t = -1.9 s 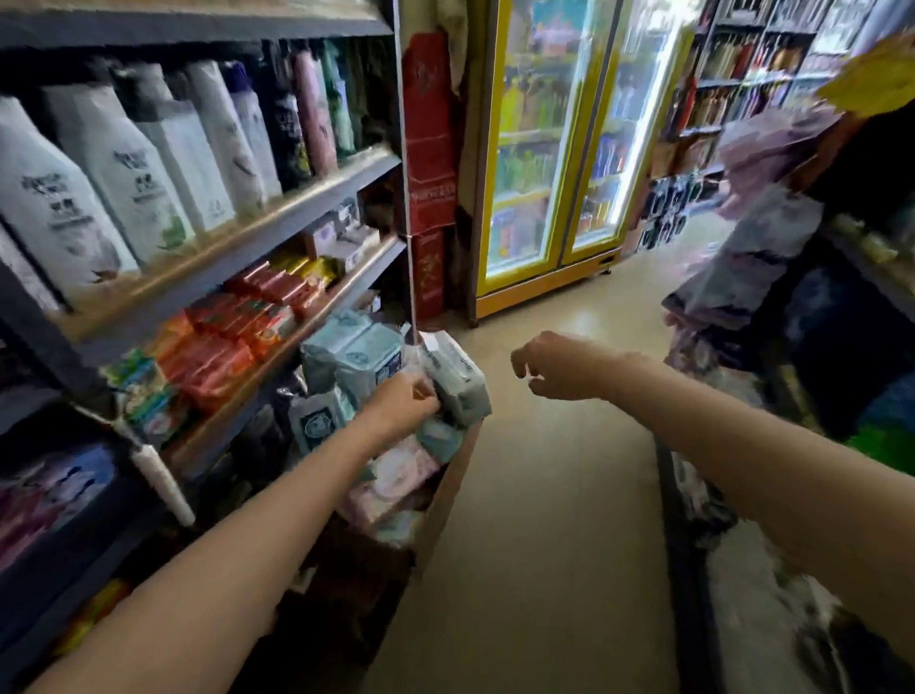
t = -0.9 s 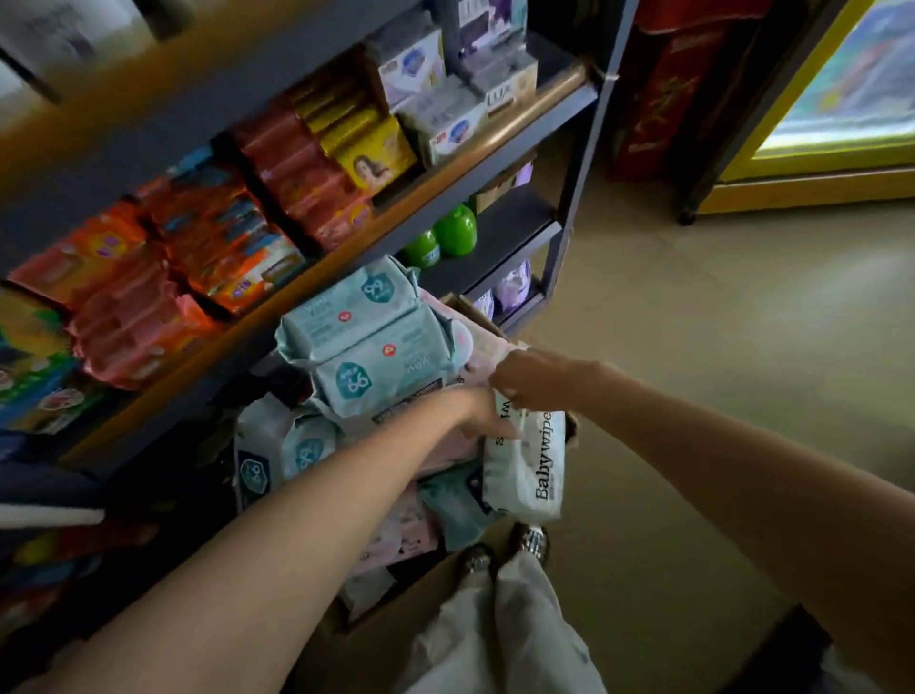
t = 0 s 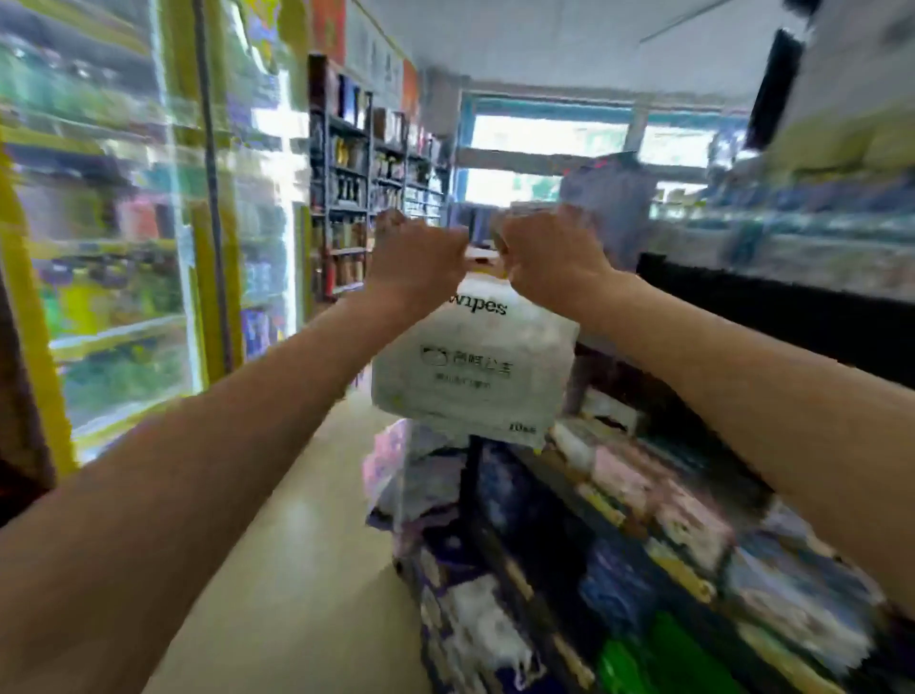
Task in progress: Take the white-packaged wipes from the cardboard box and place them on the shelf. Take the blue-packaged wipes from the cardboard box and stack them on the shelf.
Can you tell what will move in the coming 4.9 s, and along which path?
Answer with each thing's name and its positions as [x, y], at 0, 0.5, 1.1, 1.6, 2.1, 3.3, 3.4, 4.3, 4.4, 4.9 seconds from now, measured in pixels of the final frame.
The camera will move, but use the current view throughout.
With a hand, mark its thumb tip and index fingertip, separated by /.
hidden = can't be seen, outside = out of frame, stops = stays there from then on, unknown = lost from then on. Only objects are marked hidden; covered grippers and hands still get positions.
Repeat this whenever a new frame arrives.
white baby wipes pack: [473, 361] [910, 278] outside outside outside stops
left hand: [465, 248]/[454, 247] outside/[896, 140] outside outside outside unknown
right hand: [509, 240]/[498, 234] outside outside outside outside unknown

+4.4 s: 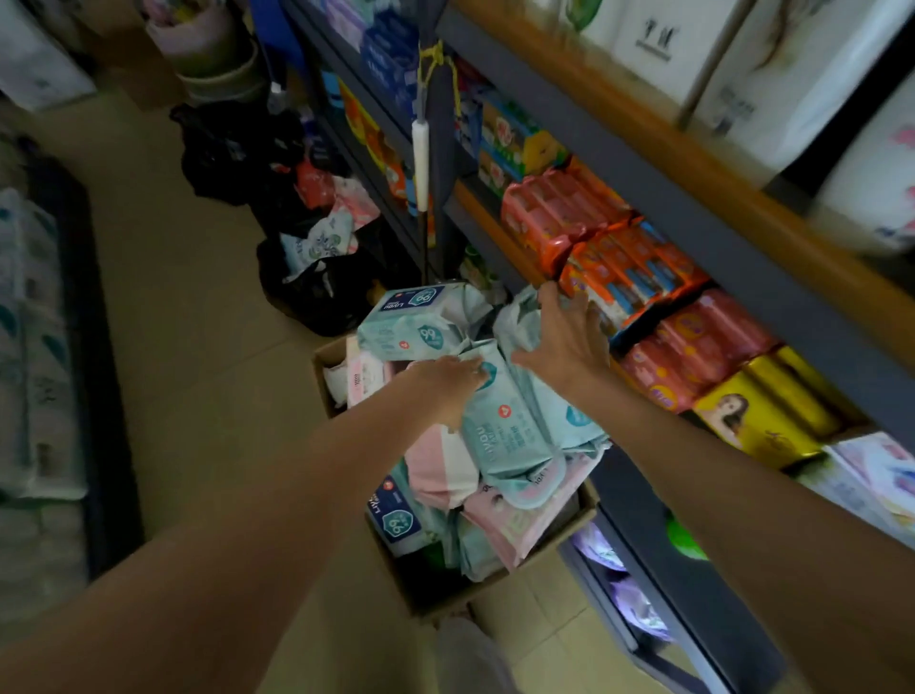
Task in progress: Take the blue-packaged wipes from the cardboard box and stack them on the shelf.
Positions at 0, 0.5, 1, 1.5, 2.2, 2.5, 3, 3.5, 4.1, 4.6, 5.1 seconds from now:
left hand: [448, 423]/[482, 368] outside unknown

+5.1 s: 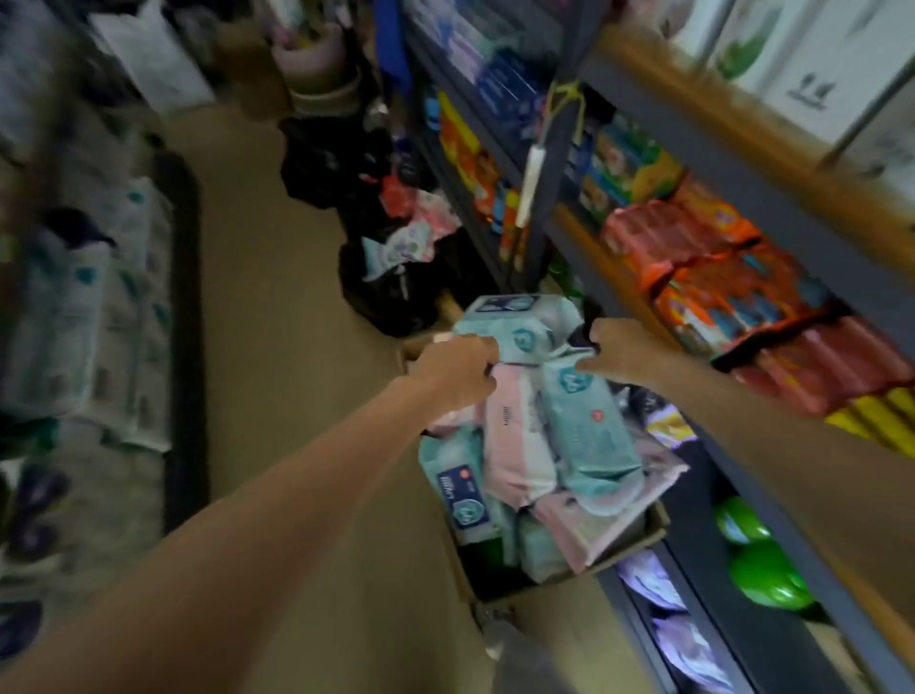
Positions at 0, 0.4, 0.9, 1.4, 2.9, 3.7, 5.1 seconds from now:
blue Liyou wipes pack: [588, 422] [588, 424] [112, 131] hidden hidden hidden hidden
left hand: [487, 374]/[492, 355] [503, 373]/[509, 333] outside/[35, 106] unknown
right hand: [574, 368]/[596, 344] [540, 406]/[604, 350] [44, 48]/[38, 17] unknown

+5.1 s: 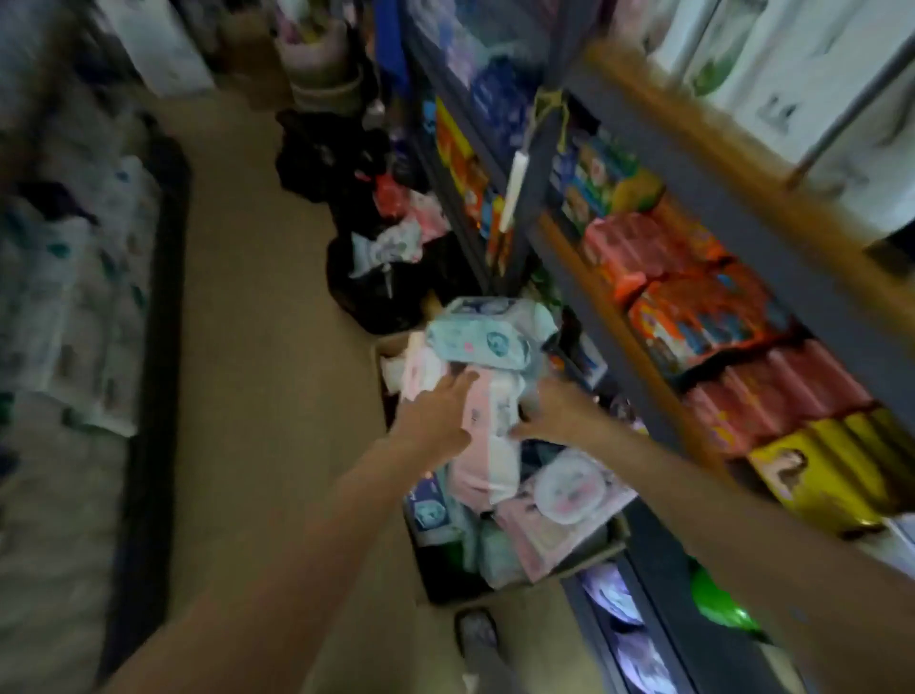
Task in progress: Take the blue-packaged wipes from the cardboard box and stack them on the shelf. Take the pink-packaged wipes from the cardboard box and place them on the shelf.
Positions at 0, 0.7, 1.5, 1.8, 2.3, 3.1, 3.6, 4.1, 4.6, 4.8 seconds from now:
left hand: [463, 427]/[471, 365] [403, 387]/[412, 323] unknown
right hand: [504, 433]/[524, 412] [479, 356]/[492, 306] unknown

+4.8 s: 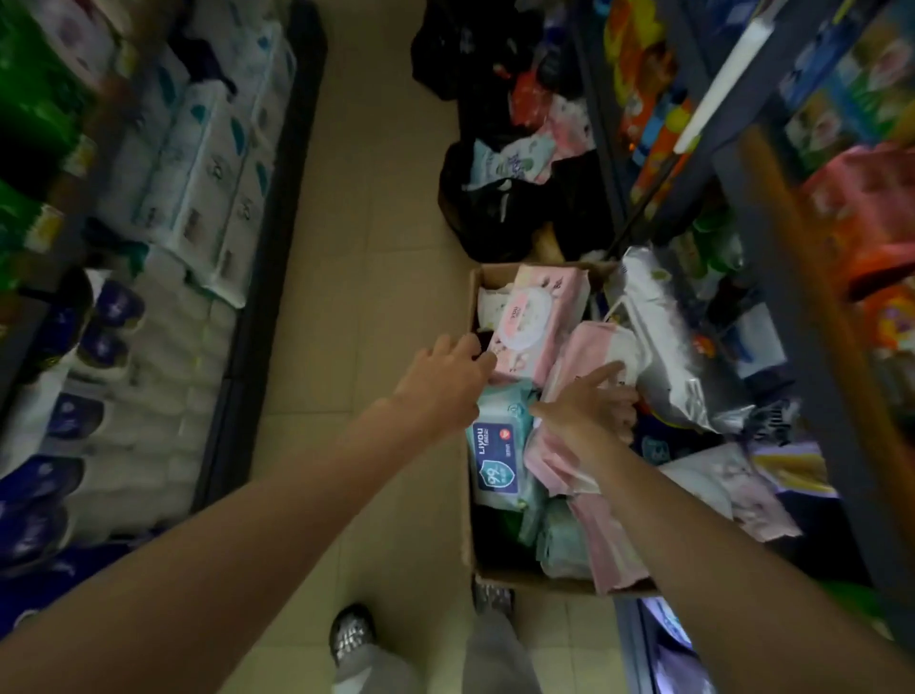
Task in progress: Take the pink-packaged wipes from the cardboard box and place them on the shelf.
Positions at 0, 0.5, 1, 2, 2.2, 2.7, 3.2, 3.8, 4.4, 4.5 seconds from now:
pink wipes pack: [583, 405] [549, 169] hidden hidden hidden hidden hidden hidden hidden hidden
left hand: [467, 393]/[487, 355] [486, 152]/[438, 182] unknown
right hand: [525, 403]/[621, 367] [496, 129]/[543, 68] unknown

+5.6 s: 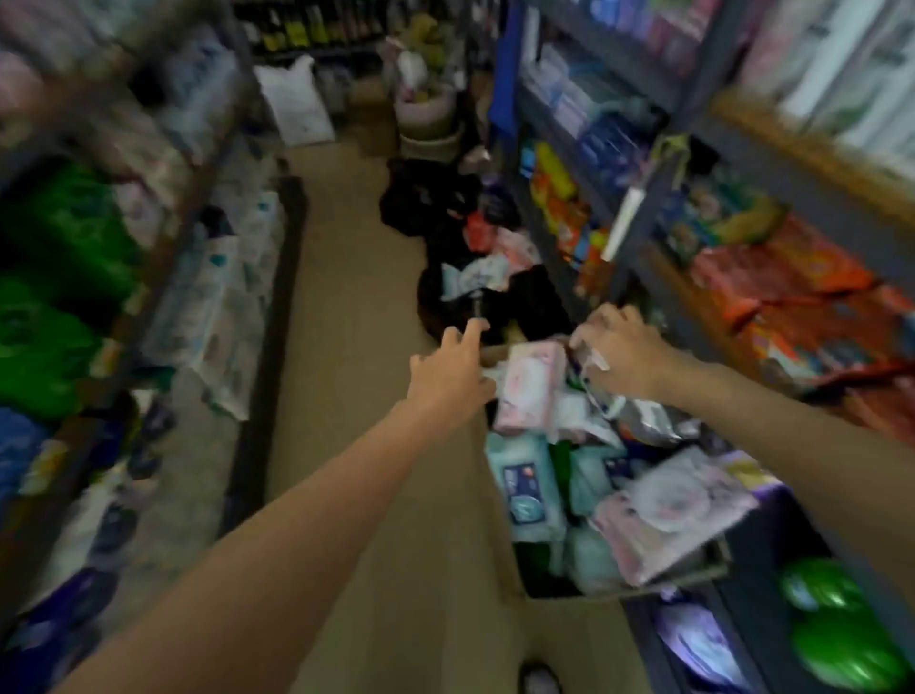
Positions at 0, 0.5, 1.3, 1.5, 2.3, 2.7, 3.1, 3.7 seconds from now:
pink wipes pack: [672, 511] [679, 504] outside hidden hidden hidden hidden hidden
left hand: [491, 379]/[484, 325] [619, 523]/[611, 454] [91, 100]/outside unknown
right hand: [580, 362]/[572, 338] [676, 517]/[627, 473] [82, 125]/outside unknown

